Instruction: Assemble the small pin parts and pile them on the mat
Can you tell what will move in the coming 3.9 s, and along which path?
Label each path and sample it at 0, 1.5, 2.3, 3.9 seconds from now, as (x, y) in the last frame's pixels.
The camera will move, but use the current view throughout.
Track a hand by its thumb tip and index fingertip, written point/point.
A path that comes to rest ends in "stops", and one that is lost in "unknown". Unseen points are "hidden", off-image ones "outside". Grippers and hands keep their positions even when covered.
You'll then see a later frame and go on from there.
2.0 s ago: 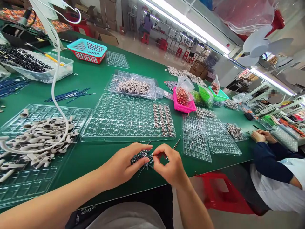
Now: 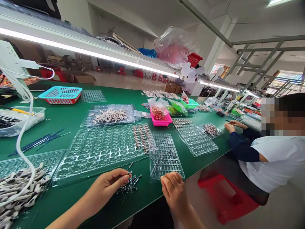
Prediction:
clear plastic grid tray with pin parts: (165, 156) (164, 149) (121, 150) (85, 182)
small wired pin part: (130, 173) (151, 172) hidden hidden
left hand: (131, 175)/(132, 181) (150, 182)/(151, 185) (112, 189)/(113, 194) (109, 185)/(114, 185)
right hand: (164, 181)/(160, 179) (180, 154)/(180, 148) (142, 132)/(139, 130) (141, 162)/(122, 168)

